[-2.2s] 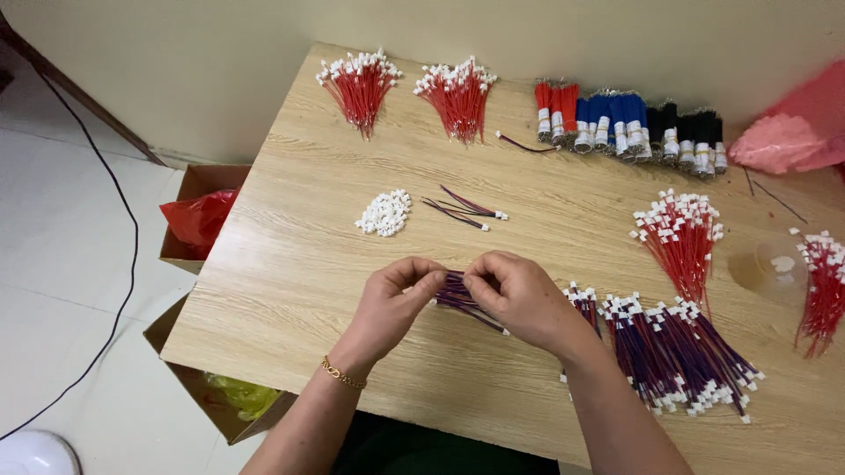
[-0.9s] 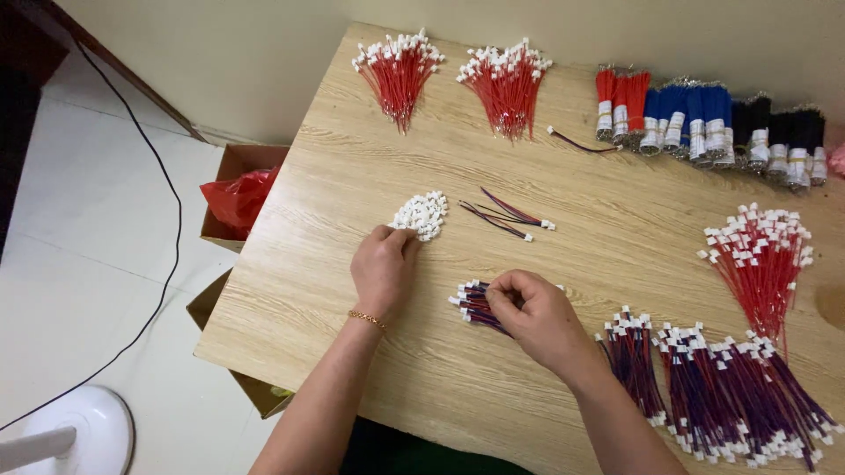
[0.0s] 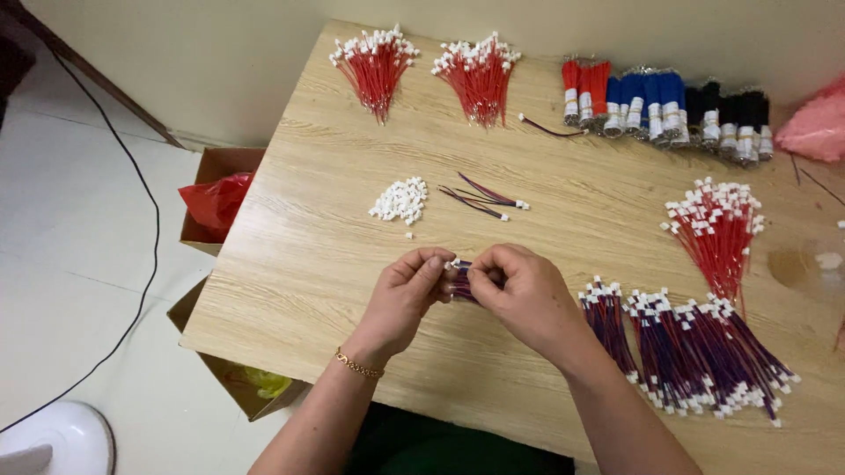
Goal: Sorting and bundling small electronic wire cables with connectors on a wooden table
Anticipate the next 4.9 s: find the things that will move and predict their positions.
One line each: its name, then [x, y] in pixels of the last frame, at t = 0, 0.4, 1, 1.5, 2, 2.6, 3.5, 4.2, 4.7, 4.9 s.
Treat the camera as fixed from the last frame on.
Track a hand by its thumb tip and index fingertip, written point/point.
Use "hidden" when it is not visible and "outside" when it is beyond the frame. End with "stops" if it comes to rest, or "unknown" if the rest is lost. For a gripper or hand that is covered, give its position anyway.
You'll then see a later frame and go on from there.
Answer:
purple and red wire cable with white plug: [469, 267] [470, 277] [473, 278] [471, 276] [461, 277] [470, 275] [470, 269] [488, 258] hidden hidden
purple and red wire cable with white plug: [473, 205] [473, 205] [473, 205] [473, 205] [473, 205] [473, 205] [473, 205] [483, 205] [504, 269] [495, 278]
left hand: [438, 260]/[452, 257] [442, 264]/[459, 265] [451, 268]/[464, 266] [454, 271]/[466, 269] [444, 259]/[457, 259] [450, 261]/[462, 260] [457, 265]/[467, 263] [453, 258]/[456, 240] [502, 273]/[502, 262] [491, 280]/[498, 280]
right hand: [470, 274]/[474, 277] [476, 291]/[478, 295] [482, 288]/[484, 294] [474, 283]/[479, 287] [466, 288]/[465, 284] [478, 280]/[483, 285] [472, 279]/[476, 278] [506, 227]/[511, 222] [512, 278]/[510, 270] [502, 283]/[500, 270]

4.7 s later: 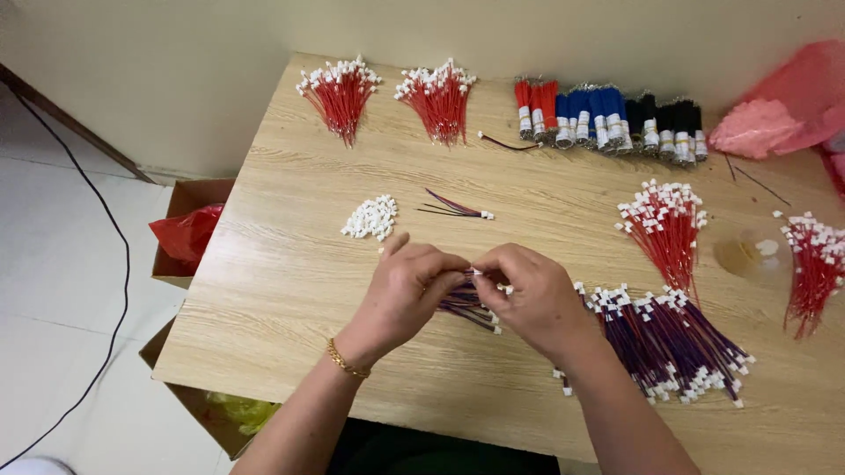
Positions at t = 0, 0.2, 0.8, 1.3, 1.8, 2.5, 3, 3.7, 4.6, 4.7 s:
purple and red wire cable with white plug: [465, 272] [457, 280] [464, 274] [448, 288] [453, 280] stops
left hand: [466, 278]/[466, 267] [456, 285]/[463, 285] [417, 287]/[420, 291] [442, 293]/[442, 300] [427, 279]/[437, 279] [445, 284]/[448, 283] [442, 277]/[445, 280] [443, 278]/[446, 278] [434, 277]/[439, 279] [433, 277]/[437, 278]
right hand: [475, 281]/[473, 273] [465, 286]/[463, 274] [508, 268]/[513, 252] [455, 293]/[451, 289] [468, 290]/[465, 292] [454, 288]/[453, 291] [455, 288]/[454, 291] [461, 289]/[460, 291] [455, 293]/[458, 292] [455, 290]/[453, 288]

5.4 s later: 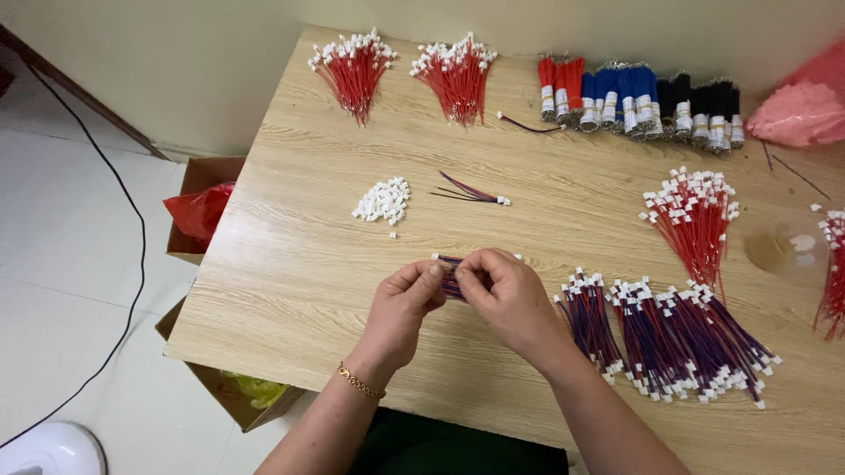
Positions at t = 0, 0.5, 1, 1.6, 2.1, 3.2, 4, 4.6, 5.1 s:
purple and red wire cable with white plug: [453, 267] [458, 270] [454, 271] [448, 276] [447, 284] [443, 286] [446, 284] [441, 283] [448, 282]
small white connector housing: [392, 235] [392, 235] [392, 230] [413, 256] [428, 277] [425, 288] [433, 283] [435, 284] [440, 274]
left hand: [439, 267]/[448, 270] [394, 242]/[389, 236] [396, 238]/[389, 231] [413, 263]/[413, 248] [421, 279]/[426, 267] [420, 286]/[426, 276] [427, 282]/[432, 271] [433, 287]/[436, 276] [432, 270]/[439, 264]
right hand: [460, 272]/[459, 274] [460, 278]/[462, 281] [456, 278]/[459, 279] [453, 289]/[452, 287] [454, 296]/[456, 297] [444, 299]/[449, 303] [446, 291]/[451, 293] [440, 290]/[446, 297] [452, 292]/[453, 288]

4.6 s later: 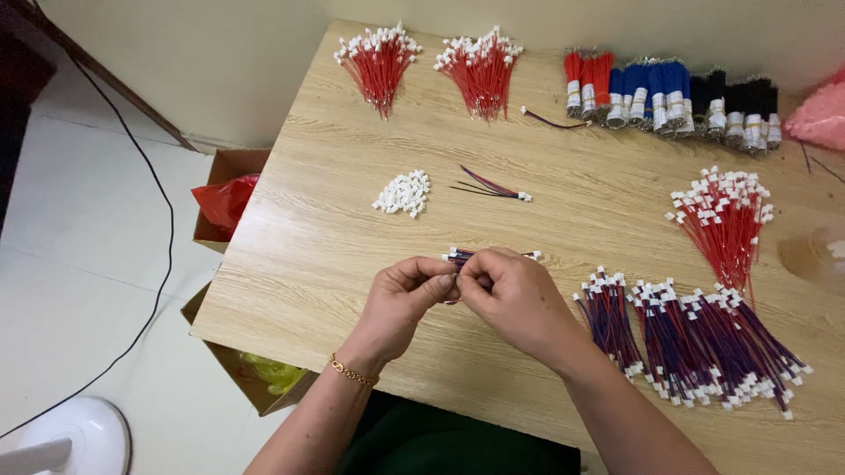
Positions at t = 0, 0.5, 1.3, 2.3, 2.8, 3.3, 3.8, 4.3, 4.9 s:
purple and red wire cable with white plug: [492, 186] [492, 186] [492, 186] [490, 175] [493, 229] [492, 233] [464, 242] stops
left hand: [452, 278]/[455, 268] [452, 262]/[459, 256] [455, 263]/[460, 256] [464, 218]/[462, 189] [482, 230]/[485, 230] [443, 242]/[448, 239] [456, 251]/[457, 248] [451, 240]/[452, 242] [451, 242]/[456, 245]
right hand: [459, 281]/[465, 288] [472, 282]/[472, 279] [469, 260]/[476, 266] [526, 193]/[523, 184] [526, 233]/[530, 229] [532, 239]/[535, 205] [465, 251]/[467, 251] stops

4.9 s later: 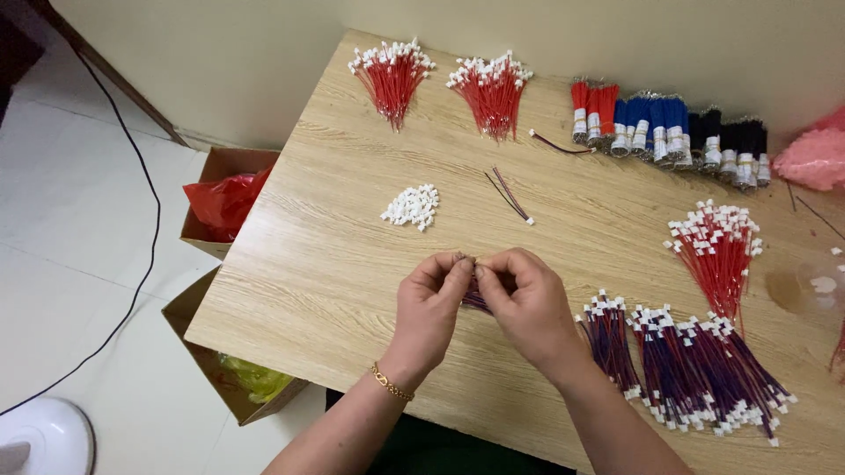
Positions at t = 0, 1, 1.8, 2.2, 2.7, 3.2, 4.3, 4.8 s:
small white connector housing: hidden hidden hidden [423, 224] [445, 249] [457, 266] [460, 270] [461, 275]
left hand: [467, 260]/[470, 264] [454, 258]/[458, 262] [426, 243]/[428, 243] [425, 230]/[417, 226] [446, 256]/[445, 244] [456, 273]/[459, 257] [455, 273]/[458, 263] [456, 278]/[461, 268]
right hand: [479, 271]/[478, 271] [474, 272]/[474, 275] [465, 272]/[464, 270] [462, 259]/[462, 259] [473, 261]/[472, 262] [480, 275]/[485, 281] stops

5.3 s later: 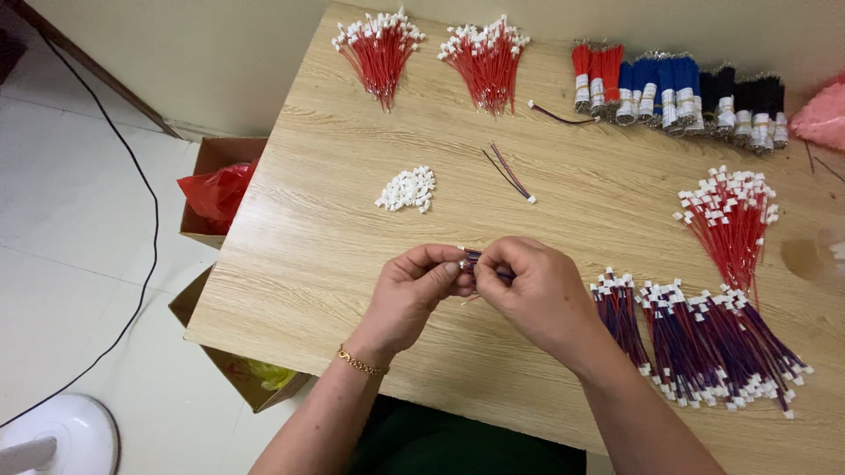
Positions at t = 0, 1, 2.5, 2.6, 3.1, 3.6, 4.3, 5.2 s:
purple and red wire cable with white plug: [508, 174] [508, 174] [493, 179] [487, 210] [492, 255] [495, 240] [471, 249] [464, 248]
left hand: [456, 264]/[464, 255] [449, 262]/[455, 251] [452, 235]/[451, 205] [484, 234]/[476, 192] [479, 261]/[484, 259] [444, 252]/[449, 252] [457, 254]/[463, 255] [452, 250]/[455, 251]
right hand: [477, 270]/[482, 276] [471, 269]/[475, 270] [521, 209]/[526, 201] [505, 222]/[508, 216] [509, 259]/[508, 254] [541, 244]/[542, 220] [477, 261]/[475, 263] [476, 256]/[469, 244]

